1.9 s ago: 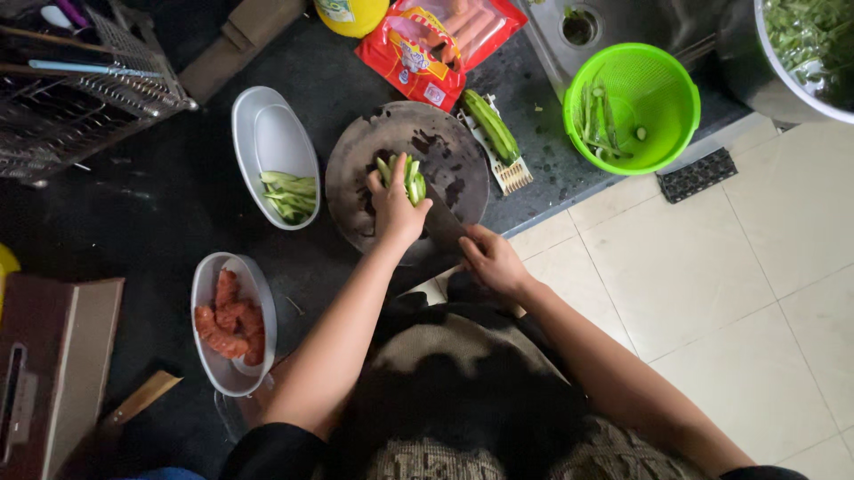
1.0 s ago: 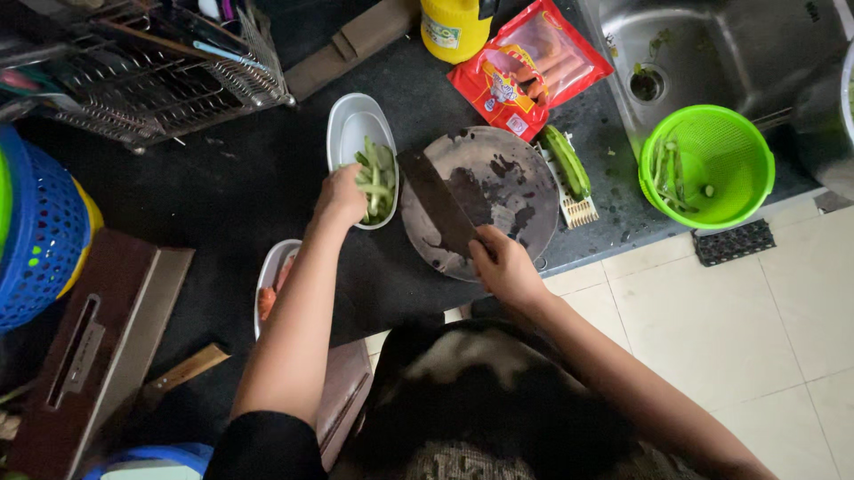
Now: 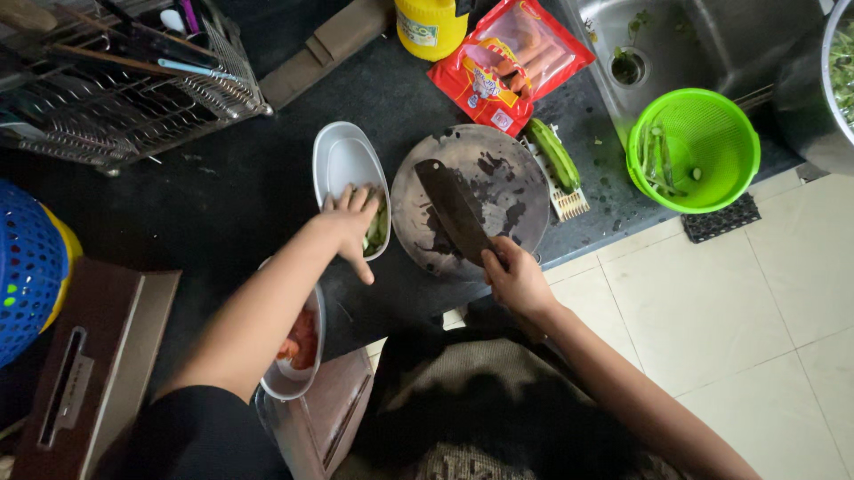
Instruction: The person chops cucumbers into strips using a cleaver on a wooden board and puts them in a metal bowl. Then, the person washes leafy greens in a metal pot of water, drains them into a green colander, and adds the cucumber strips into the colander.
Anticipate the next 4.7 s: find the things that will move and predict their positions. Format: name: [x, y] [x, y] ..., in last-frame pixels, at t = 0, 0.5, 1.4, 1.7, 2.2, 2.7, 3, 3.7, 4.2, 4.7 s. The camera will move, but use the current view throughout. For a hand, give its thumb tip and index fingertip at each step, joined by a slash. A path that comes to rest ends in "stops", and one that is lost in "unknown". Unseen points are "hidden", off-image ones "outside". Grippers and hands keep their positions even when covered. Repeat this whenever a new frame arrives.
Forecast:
dark cleaver with wooden handle: [458, 217] [460, 216] [661, 214] [632, 218] [495, 218] [479, 223] [476, 222] [469, 219] [467, 213] [501, 235]
green cucumber piece: [554, 155] [554, 155] [568, 152] [567, 154] [465, 208] [454, 209] [452, 210] [452, 210] [452, 210] [447, 215]
left hand: [363, 282]/[377, 191] [366, 271]/[379, 199] [584, 151]/[548, 126] [575, 152]/[539, 136] [469, 206]/[451, 195] [456, 207]/[437, 192] [454, 207]/[438, 192] [456, 212]/[438, 199] [458, 211]/[440, 201] [443, 209]/[437, 211]
right hand: [483, 255]/[484, 257] [485, 252]/[485, 249] [638, 264]/[641, 253] [622, 269]/[628, 255] [526, 266]/[525, 246] [511, 270]/[515, 259] [511, 270]/[518, 266] [496, 269]/[506, 263] [494, 261]/[502, 253] [527, 274]/[535, 270]

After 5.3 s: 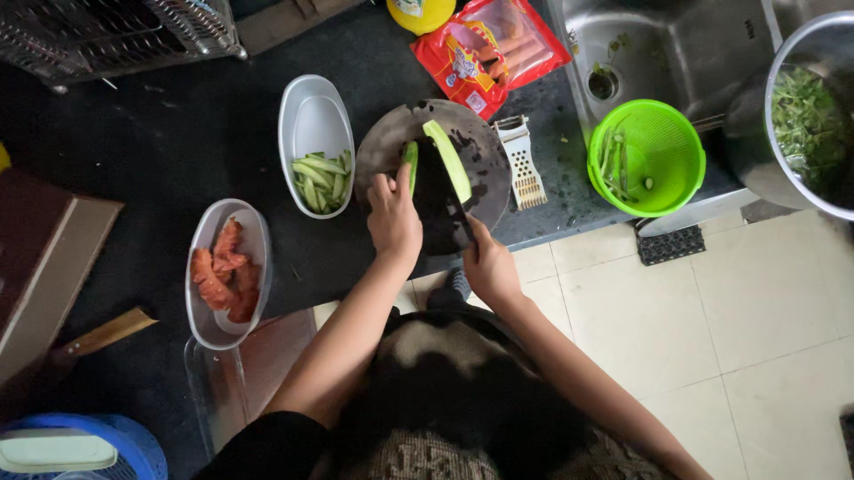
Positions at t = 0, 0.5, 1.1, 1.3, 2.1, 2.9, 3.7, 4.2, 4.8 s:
dark cleaver with wooden handle: [443, 197] [443, 198] [439, 192] [442, 196] [434, 204] [433, 204] [436, 203] [429, 187] [431, 196]
left hand: [407, 201]/[405, 164] [420, 190]/[406, 162] [419, 187]/[420, 170] [418, 190]/[418, 172] [416, 196]/[416, 188] [416, 193]/[416, 186] [411, 192]/[413, 183] [406, 191]/[409, 183] [407, 189]/[407, 178]
right hand: [472, 245]/[470, 215] [462, 239]/[463, 215] [461, 235]/[462, 217] [461, 236]/[463, 218] [461, 253]/[460, 231] [455, 252]/[457, 232] [457, 245]/[460, 228] [450, 228]/[454, 212] [448, 233]/[452, 214]

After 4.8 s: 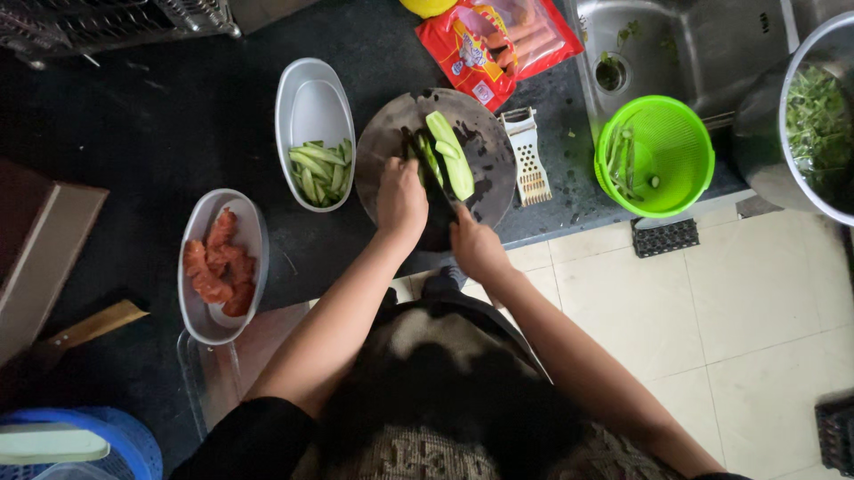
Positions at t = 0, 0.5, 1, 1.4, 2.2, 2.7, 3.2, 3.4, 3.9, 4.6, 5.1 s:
dark cleaver with wooden handle: [438, 184] [434, 195] [432, 196] [435, 204] [431, 202] [433, 201] [421, 193] [425, 184] [432, 182] [434, 222] [449, 231]
green cucumber piece: [415, 163] [413, 172] [410, 173] [415, 182] [414, 181] [411, 183] [412, 185] [412, 188] hidden hidden hidden
left hand: [414, 176]/[414, 165] [414, 182]/[410, 173] [411, 184]/[405, 180] [406, 179]/[409, 180] [405, 183]/[406, 181] [403, 185]/[404, 184] [412, 187]/[407, 188] [411, 186]/[409, 184] [433, 200]/[407, 158] [434, 198]/[420, 193] [432, 159]/[434, 145]
right hand: [454, 223]/[459, 204] [457, 241]/[460, 220] [453, 239]/[457, 221] [457, 250]/[459, 231] [447, 239]/[454, 219] [453, 240]/[456, 222] [445, 234]/[450, 217] [450, 225]/[453, 214] [457, 237]/[467, 206] [449, 251]/[452, 217] [486, 279]/[483, 247]

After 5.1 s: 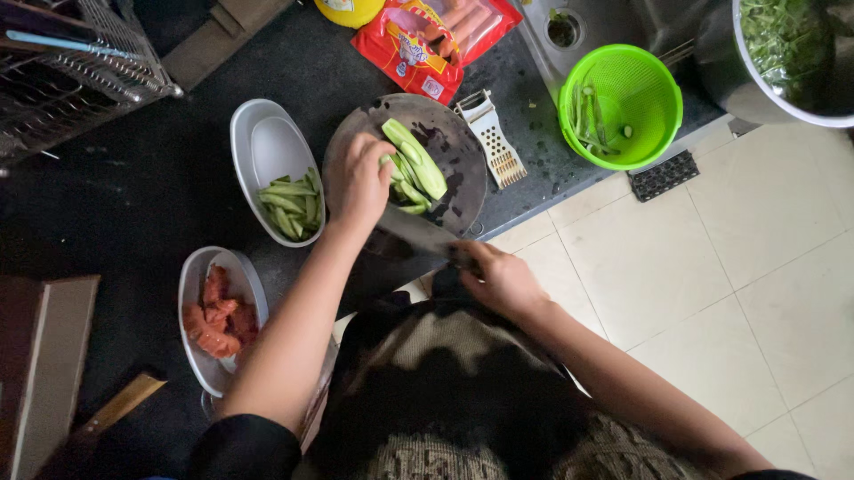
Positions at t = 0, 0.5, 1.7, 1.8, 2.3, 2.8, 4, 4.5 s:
dark cleaver with wooden handle: [420, 233] [473, 217] [458, 209] [458, 208] [438, 197] [424, 209] [356, 227] [336, 216]
bunch of cucumber strips: [404, 184] [420, 194] [414, 189] [413, 187] [399, 183] [390, 186] [293, 196] [281, 204]
left hand: [389, 167]/[387, 153] [412, 169]/[426, 159] [406, 216]/[410, 163] [405, 221]/[402, 159] [398, 215]/[381, 141] [392, 219]/[377, 149] [327, 223]/[269, 165] [281, 200]/[272, 179]
right hand: [466, 272]/[457, 242] [495, 254]/[493, 237] [491, 257]/[490, 245] [490, 254]/[490, 250] [463, 230]/[472, 238] [449, 235]/[459, 236] [385, 246]/[382, 233] [371, 247]/[365, 222]

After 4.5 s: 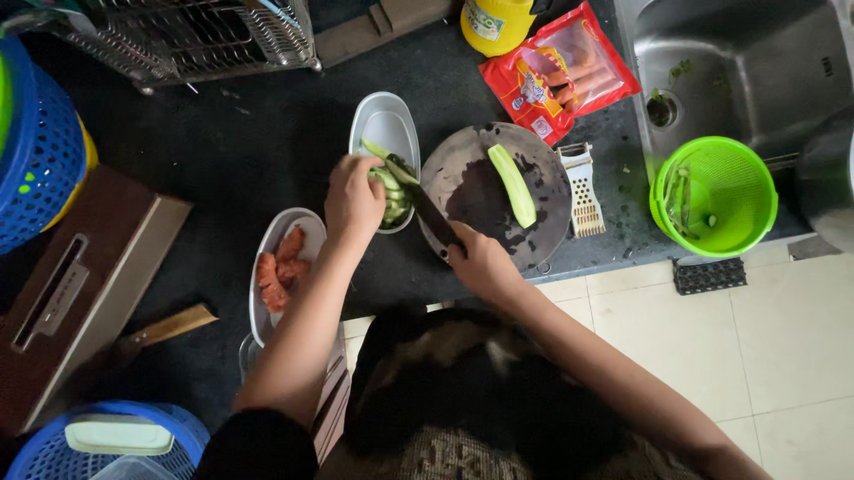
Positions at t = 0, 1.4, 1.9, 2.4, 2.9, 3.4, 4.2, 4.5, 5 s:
dark cleaver with wooden handle: [427, 209] [528, 182] [589, 190] [519, 191] [497, 204] [502, 191] [501, 189] [496, 185] [495, 193]
cucumber half: [514, 185] [514, 185] [523, 176] [472, 168] [478, 169] [480, 170] [481, 167] [478, 168] [477, 173]
bunch of cucumber strips: [388, 184] [417, 184] [385, 178] stops
left hand: [379, 181]/[379, 161] [417, 193]/[414, 175] [536, 185]/[507, 152] [480, 208]/[469, 175] [480, 191]/[474, 157] [484, 192]/[477, 173] [484, 198]/[477, 184] [483, 196]/[477, 187] [482, 196]/[479, 194]
right hand: [451, 247]/[450, 222] [536, 230]/[532, 221] [573, 245]/[574, 228] [532, 243]/[536, 211] [519, 264]/[518, 217] [519, 252]/[520, 206] [521, 256]/[519, 211] [517, 246]/[517, 201] [517, 244]/[515, 199]

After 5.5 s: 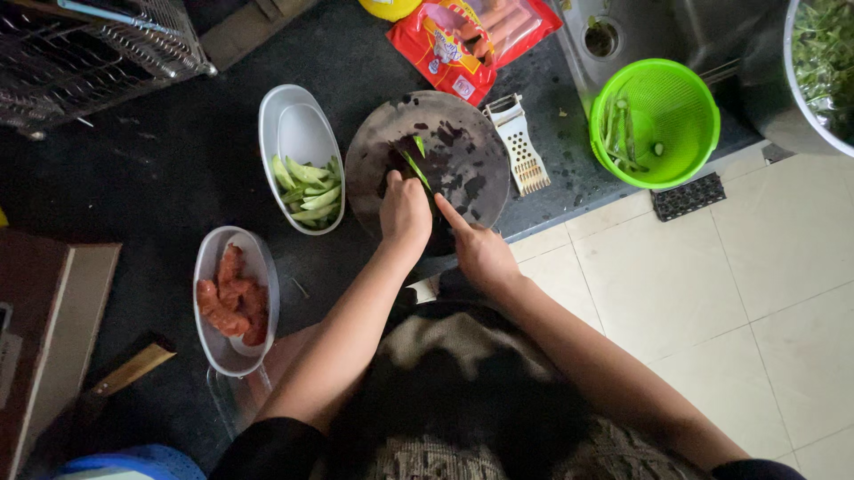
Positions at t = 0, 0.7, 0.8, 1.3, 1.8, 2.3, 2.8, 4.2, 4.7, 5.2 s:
dark cleaver with wooden handle: [420, 183] [424, 190] [423, 195] [421, 196] [417, 203] [414, 203] [422, 194] [497, 200] [469, 202] [440, 200]
cucumber half: [404, 173] [410, 191] [414, 196] [410, 200] [398, 187] [398, 187] [404, 199] hidden hidden hidden
bunch of cucumber strips: hidden [422, 171] [422, 171] [422, 171] [422, 171] [422, 171] [422, 171] [424, 173] [428, 166] [403, 168]
left hand: [418, 194]/[416, 195] [419, 206]/[416, 209] [425, 217]/[418, 215] [415, 213]/[413, 214] [402, 202]/[403, 205] [399, 200]/[400, 205] [401, 199]/[401, 204] [428, 205]/[379, 150] [446, 192]/[427, 141] [420, 184]/[396, 139]
right hand: [460, 238]/[445, 191] [459, 236]/[444, 193] [462, 237]/[445, 196] [453, 242]/[439, 199] [456, 249]/[439, 207] [455, 248]/[435, 206] [456, 239]/[451, 193] [518, 238]/[513, 241] [485, 230]/[489, 241] [465, 235]/[472, 238]

